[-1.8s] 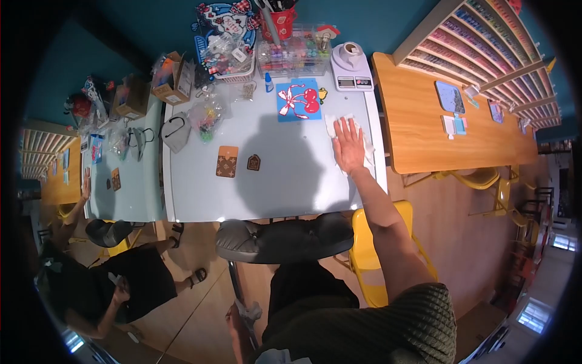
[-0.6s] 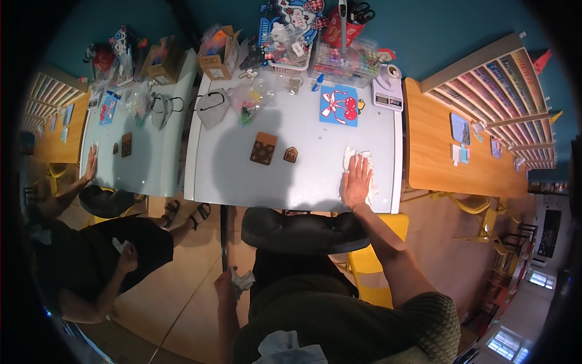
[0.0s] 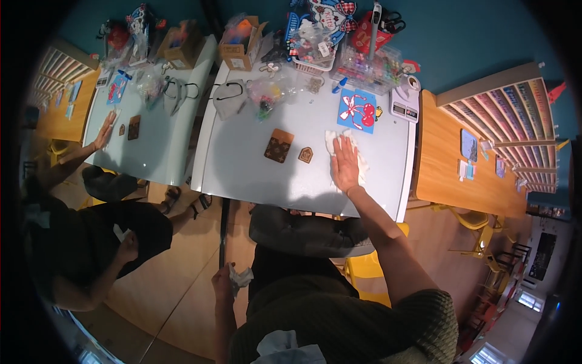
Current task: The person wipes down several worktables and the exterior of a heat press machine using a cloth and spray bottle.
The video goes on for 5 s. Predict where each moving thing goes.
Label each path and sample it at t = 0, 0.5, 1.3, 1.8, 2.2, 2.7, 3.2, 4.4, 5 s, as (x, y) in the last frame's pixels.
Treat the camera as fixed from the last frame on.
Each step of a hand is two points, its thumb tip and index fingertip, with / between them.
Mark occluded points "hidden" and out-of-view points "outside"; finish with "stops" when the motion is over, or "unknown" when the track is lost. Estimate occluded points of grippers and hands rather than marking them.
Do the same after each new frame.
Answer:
white wipe: (346, 157) (323, 158) (299, 136) (245, 135) (261, 167) (248, 136) (266, 160) (375, 171) (394, 174)
brown patterned card holder: (278, 146) (278, 146) (313, 107) stops
right hand: (333, 158)/(336, 140) (310, 166)/(310, 146) (287, 138)/(288, 121) (229, 137)/(226, 119) (239, 176)/(231, 162) (232, 143)/(227, 124) (267, 178)/(250, 169) (362, 167)/(377, 159) (383, 173)/(393, 160)

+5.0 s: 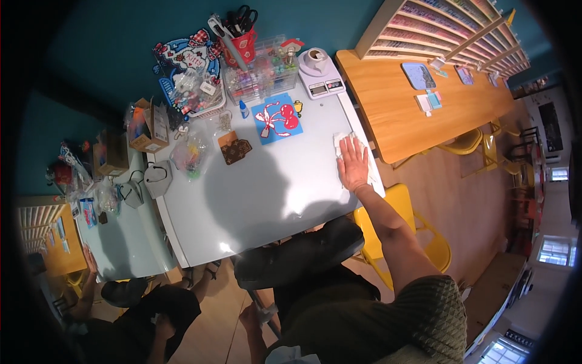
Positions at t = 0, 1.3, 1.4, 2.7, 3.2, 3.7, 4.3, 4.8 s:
white wipe: (350, 155) (358, 263) (355, 272) (306, 358) outside outside outside outside
white wipe: (266, 314) (309, 343) (311, 344) (387, 295) (383, 349) outside outside outside
left hand: (252, 303)/(256, 304) (294, 342)/(297, 340) (297, 344)/(300, 342) (397, 306)/(390, 300) (392, 352)/(387, 352) outside outside outside
right hand: (339, 160)/(342, 141) (368, 238)/(350, 244) (364, 247)/(346, 253) (300, 358)/(300, 358) outside outside outside outside

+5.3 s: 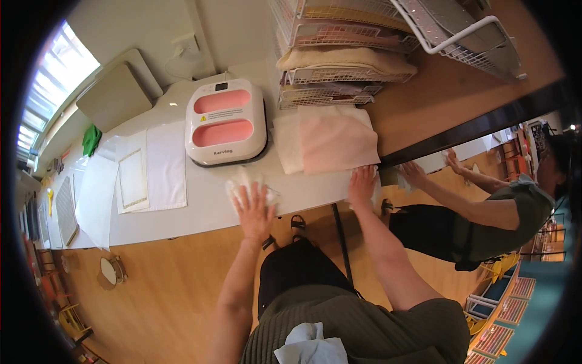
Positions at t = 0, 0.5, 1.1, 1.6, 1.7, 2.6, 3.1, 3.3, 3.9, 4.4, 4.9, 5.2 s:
white wipe: (366, 188) (367, 185) (301, 192) (308, 212) (290, 212) (265, 202) (250, 195) stops
white wipe: (251, 191) (222, 194) (247, 193) (259, 192) (259, 192) (202, 132) (187, 157) (203, 136) (209, 191) (221, 209) (190, 224) (185, 224)
white folded towel: (166, 166) (166, 166) (166, 166) (167, 164) (168, 164) (145, 176) (144, 178) (141, 179) (141, 159) (170, 141) (179, 145) (179, 145)
cream sheet with gold border: (133, 177) (133, 177) (133, 177) (133, 177) (133, 177) (133, 177) (133, 177) (133, 177) (133, 177) (144, 174) (150, 168) (160, 169)
left hand: (272, 205)/(265, 186) (242, 204)/(233, 187) (263, 209)/(257, 190) (202, 197)/(193, 187) (196, 196)/(191, 189) (145, 203)/(142, 203) (142, 206)/(142, 207) (141, 204)/(140, 205) (154, 183)/(156, 179) (191, 147)/(191, 133) (146, 169)/(138, 166) (142, 177)/(135, 179)
right hand: (351, 174)/(356, 162) (358, 166)/(367, 157) (290, 204)/(281, 190) (312, 192)/(309, 183) (293, 195)/(292, 186) (177, 122)/(186, 105) (167, 163)/(166, 144) (181, 122)/(191, 107) (189, 200)/(184, 184) (202, 221)/(198, 204) (167, 236)/(159, 225) (166, 234)/(156, 223)

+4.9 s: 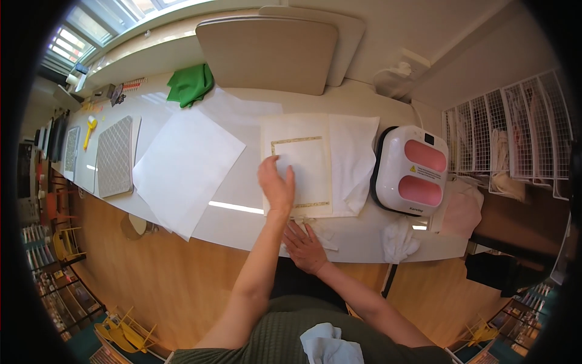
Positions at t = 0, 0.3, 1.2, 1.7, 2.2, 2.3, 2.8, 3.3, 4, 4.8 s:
white wipe: (312, 237) (307, 237) (308, 240) (301, 140) (290, 216) (296, 235) (311, 233) (333, 235) (279, 218) (323, 238)
cream sheet with gold border: (299, 169) (301, 169) (330, 176) (344, 170) (332, 171) stops
left hand: (293, 169)/(280, 159) (272, 169)/(256, 165) (303, 169)/(289, 164) (329, 168)/(327, 144) (311, 154)/(303, 139) (300, 145)/(305, 156) unknown
right hand: (290, 248)/(283, 234) (290, 247)/(282, 232) (289, 247)/(282, 232) (283, 142)/(305, 128) (272, 212)/(274, 191) (279, 236)/(279, 218) (301, 240)/(294, 223) (322, 240)/(314, 222) (278, 228)/(266, 212) (299, 245)/(296, 232)

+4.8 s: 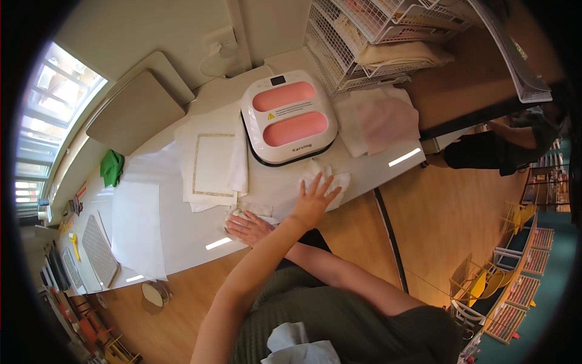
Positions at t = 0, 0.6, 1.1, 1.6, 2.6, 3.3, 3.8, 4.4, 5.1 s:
white wipe: (325, 184) (241, 213) (203, 299) (178, 282) (172, 293) (182, 286) (188, 307) (166, 303) (123, 276)
white wipe: (250, 221) (317, 194) (199, 242) (200, 245) (200, 245) (200, 245) (162, 242) (142, 216) (133, 191)
large white paper sheet: (138, 223) (138, 223) (138, 223) (138, 232) (139, 230) (197, 150) (190, 160) stops
left hand: (327, 207)/(337, 188) (247, 213)/(238, 212) (195, 293)/(190, 287) (163, 271)/(167, 270) (159, 275)/(163, 279) (170, 269)/(175, 262) (173, 295)/(178, 290) (156, 289)/(160, 286) (123, 265)/(124, 264)
right hand: (243, 238)/(230, 228) (309, 209)/(306, 190) (203, 249)/(189, 241) (165, 248)/(171, 243) (163, 239)/(162, 233) (214, 194)/(215, 184) (174, 249)/(162, 238) (146, 202)/(142, 187) (139, 177)/(139, 163)

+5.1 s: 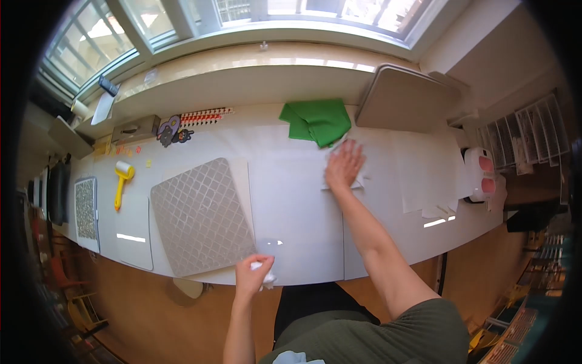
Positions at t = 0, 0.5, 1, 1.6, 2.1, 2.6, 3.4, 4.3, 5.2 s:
white wipe: (266, 276) (288, 156) (289, 245) (254, 241) (295, 197) (278, 309) (181, 249) (174, 244) (249, 241)
white wipe: (345, 168) (373, 181) (288, 141) (294, 205) (377, 216) (276, 182) (165, 169) (254, 227) (340, 235)
green cloth: (316, 121) (304, 121) (282, 216) (247, 204) (285, 126) stops
grey quilted pressing mat: (202, 218) (202, 218) (202, 218) (202, 218) (202, 218) (202, 218) (195, 224) (205, 222) (291, 222)
left hand: (271, 260)/(271, 258) (321, 148)/(312, 119) (295, 237)/(286, 222) (255, 228)/(245, 217) (300, 188)/(288, 168) (270, 285)/(272, 285) (175, 234)/(172, 235) (174, 228)/(169, 226) (249, 229)/(243, 223)
right hand: (334, 155)/(346, 141) (364, 172)/(378, 158) (269, 134)/(281, 115) (287, 223)/(274, 207) (367, 220)/(371, 201) (272, 187)/(266, 170) (175, 174)/(166, 174) (273, 223)/(265, 212) (357, 213)/(350, 212)

